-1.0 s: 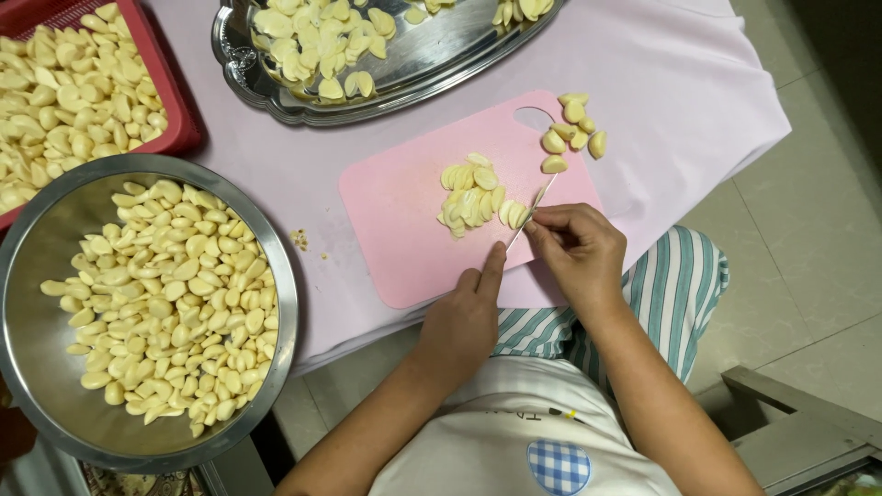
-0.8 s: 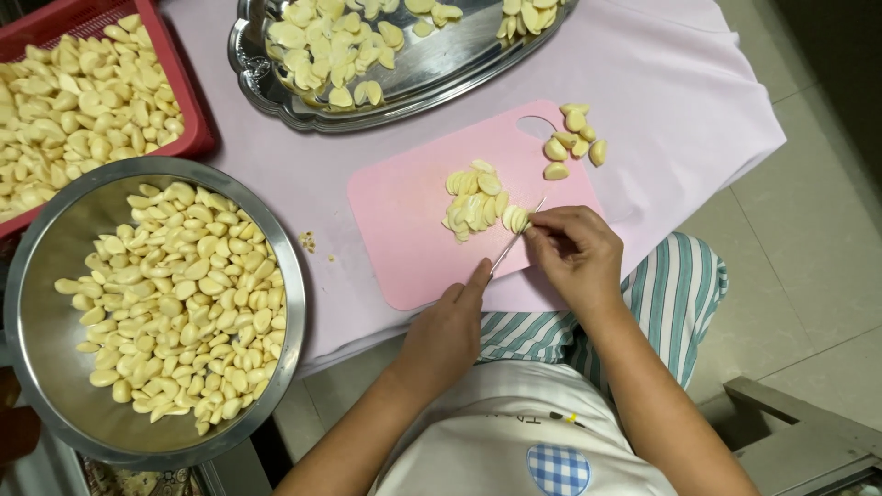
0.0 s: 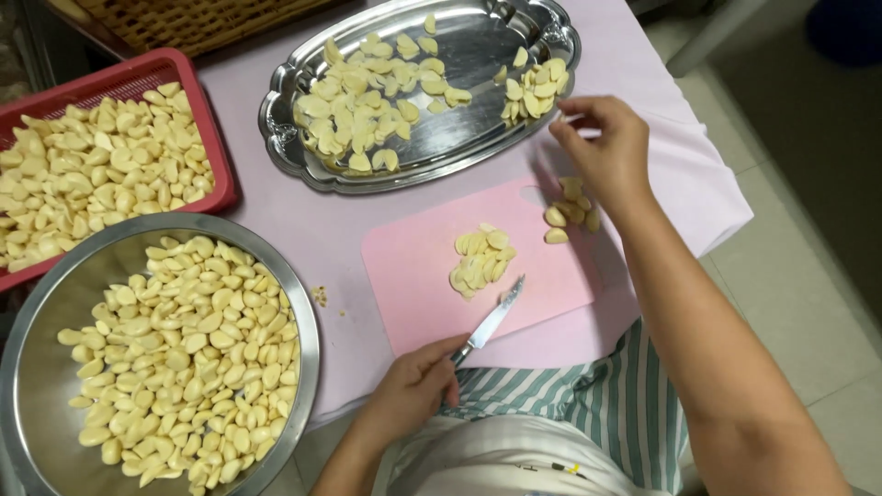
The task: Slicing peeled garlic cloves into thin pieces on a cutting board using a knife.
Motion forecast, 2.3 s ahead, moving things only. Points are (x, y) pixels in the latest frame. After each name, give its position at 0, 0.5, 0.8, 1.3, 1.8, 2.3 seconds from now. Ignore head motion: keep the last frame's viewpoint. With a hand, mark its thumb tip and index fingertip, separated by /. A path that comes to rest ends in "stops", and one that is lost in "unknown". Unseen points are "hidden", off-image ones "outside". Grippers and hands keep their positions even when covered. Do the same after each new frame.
small knife with dark handle: (482, 331) (479, 320) (488, 317) (497, 319) (509, 311) (503, 303)
peeled garlic clove: (554, 216) (554, 216) (564, 226) (582, 243) (573, 277) (529, 283)
left hand: (450, 364)/(469, 337) (449, 361)/(465, 327) (459, 364)/(473, 325) (470, 371)/(480, 329) (484, 366)/(492, 322) (483, 354)/(487, 313)
right hand: (552, 123)/(559, 106) (557, 106)/(559, 93) (547, 226)/(539, 218) (589, 254)/(590, 225) (585, 287)/(579, 256) (528, 294)/(535, 274)

